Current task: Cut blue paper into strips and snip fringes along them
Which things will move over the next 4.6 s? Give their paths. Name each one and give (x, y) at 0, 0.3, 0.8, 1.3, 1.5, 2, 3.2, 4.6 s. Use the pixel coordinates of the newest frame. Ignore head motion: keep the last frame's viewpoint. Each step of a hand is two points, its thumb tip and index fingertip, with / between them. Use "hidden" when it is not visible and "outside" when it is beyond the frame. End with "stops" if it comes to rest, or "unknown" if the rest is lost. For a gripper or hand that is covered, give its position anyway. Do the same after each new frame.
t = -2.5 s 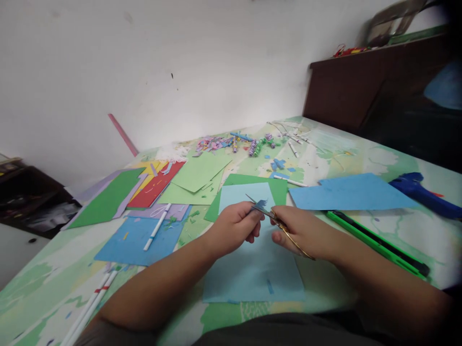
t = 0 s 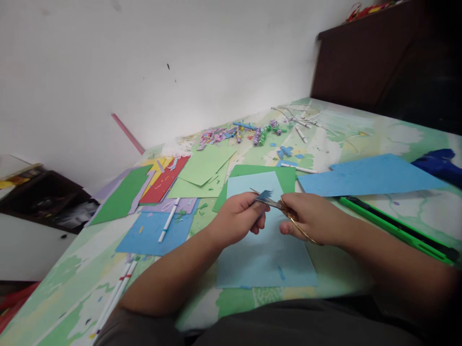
gold-handled scissors: (281, 207) (280, 207) (280, 206) (281, 205) (281, 206) (279, 207) (285, 195) (310, 182)
blue fringed paper strip: (261, 199) (260, 198) (261, 198) (257, 196) (257, 195) (260, 199) (258, 184) (292, 160)
left hand: (266, 201)/(265, 214) (262, 202)/(265, 219) (263, 204)/(265, 216) (264, 198)/(265, 212) (265, 197)/(263, 213) (263, 203)/(265, 222) (263, 185)/(259, 193) (294, 163)/(288, 179)
right hand: (273, 227)/(289, 219) (273, 226)/(287, 219) (271, 223)/(286, 219) (273, 227)/(289, 218) (274, 228)/(290, 219) (272, 228)/(286, 221) (272, 203)/(286, 211) (299, 189)/(308, 195)

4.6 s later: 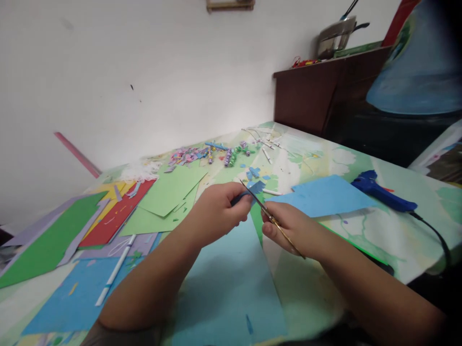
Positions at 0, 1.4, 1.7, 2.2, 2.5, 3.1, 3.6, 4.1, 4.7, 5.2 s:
blue fringed paper strip: (248, 194) (239, 205) (237, 209) (233, 212) (232, 213) (239, 202) (246, 207) (247, 206) (239, 213) (246, 202)
left hand: (250, 198)/(246, 214) (242, 204)/(239, 222) (241, 203)/(232, 217) (243, 206)/(231, 219) (244, 204)/(236, 217) (242, 197)/(243, 210) (244, 208)/(243, 224) (243, 208)/(240, 226) (243, 209)/(236, 222) (244, 204)/(242, 221)
right hand: (256, 224)/(269, 226) (258, 231)/(264, 235) (251, 230)/(264, 232) (247, 232)/(263, 232) (247, 229)/(262, 230) (250, 226)/(261, 227) (253, 233)/(263, 232) (250, 229)/(266, 228) (249, 233)/(265, 226) (252, 229)/(266, 227)

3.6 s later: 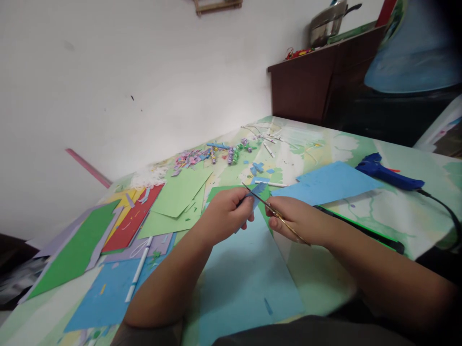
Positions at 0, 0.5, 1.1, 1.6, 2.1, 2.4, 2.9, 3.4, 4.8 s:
blue fringed paper strip: (254, 199) (255, 198) (248, 205) (253, 195) (254, 195) (254, 198) (246, 208) (244, 198) (249, 203)
left hand: (252, 200)/(253, 215) (251, 200)/(250, 217) (252, 201)/(246, 213) (252, 197)/(251, 212) (253, 200)/(251, 216) (251, 201)/(249, 217) (254, 199)/(248, 214) (250, 192)/(247, 207) (252, 200)/(250, 214)

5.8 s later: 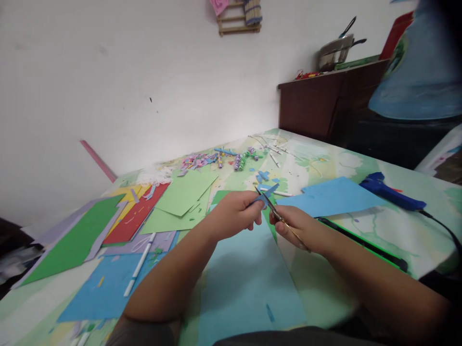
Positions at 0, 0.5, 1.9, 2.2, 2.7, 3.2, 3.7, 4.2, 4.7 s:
left hand: (262, 203)/(260, 222) (266, 205)/(260, 223) (263, 208)/(258, 222) (264, 208)/(263, 219) (264, 208)/(259, 221) (258, 207)/(256, 221) (262, 209)/(263, 219) (264, 211)/(262, 219) (261, 215)/(261, 222)
right hand: (276, 226)/(274, 227) (272, 229)/(277, 229) (272, 234)/(276, 232) (272, 235)/(277, 231) (270, 228)/(275, 229) (272, 231)/(276, 229) (270, 230)/(279, 228) (266, 232)/(277, 227) (268, 233)/(282, 227)

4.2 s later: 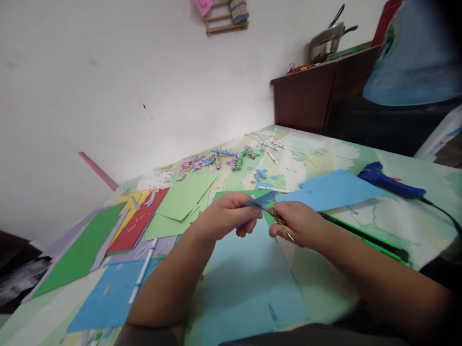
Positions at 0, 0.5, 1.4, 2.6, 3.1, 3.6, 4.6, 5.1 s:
blue fringed paper strip: (259, 202) (258, 205) (259, 199) (260, 204) (255, 196) (259, 199) (262, 205) (252, 195)
left hand: (258, 211)/(257, 219) (256, 215)/(256, 222) (256, 210)/(256, 225) (261, 214)/(257, 223) (254, 206)/(255, 220) (259, 208)/(256, 225) (259, 216)/(258, 226) (254, 200)/(256, 207)

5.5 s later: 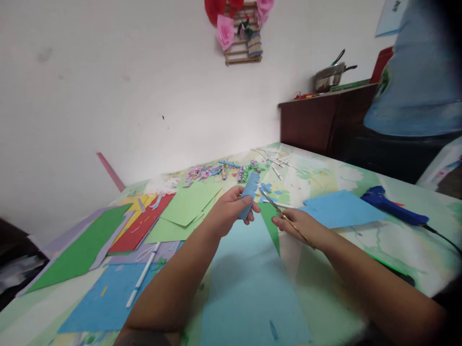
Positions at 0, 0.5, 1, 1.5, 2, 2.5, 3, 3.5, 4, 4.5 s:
gold-handled scissors: (282, 213) (281, 218) (283, 222) (284, 225) (283, 224) (283, 227) (283, 228) (280, 223) (282, 224) (282, 226)
blue fringed paper strip: (249, 193) (259, 196) (269, 204) (271, 208) (272, 210) (275, 216) (274, 219) (268, 207) (267, 213) (268, 216)
left hand: (255, 197)/(250, 198) (262, 201)/(261, 214) (269, 211)/(267, 224) (265, 217)/(268, 229) (266, 219)/(268, 231) (268, 224)/(265, 237) (268, 227)/(265, 235) (264, 215)/(266, 228) (265, 217)/(266, 228) (264, 219)/(268, 232)
right hand: (269, 218)/(282, 229) (271, 228)/(285, 231) (272, 236)/(280, 233) (272, 242)/(280, 233) (270, 242)/(286, 234) (268, 244)/(282, 235) (269, 245)/(285, 237) (271, 238)/(283, 237) (269, 241)/(283, 234) (270, 242)/(282, 236)

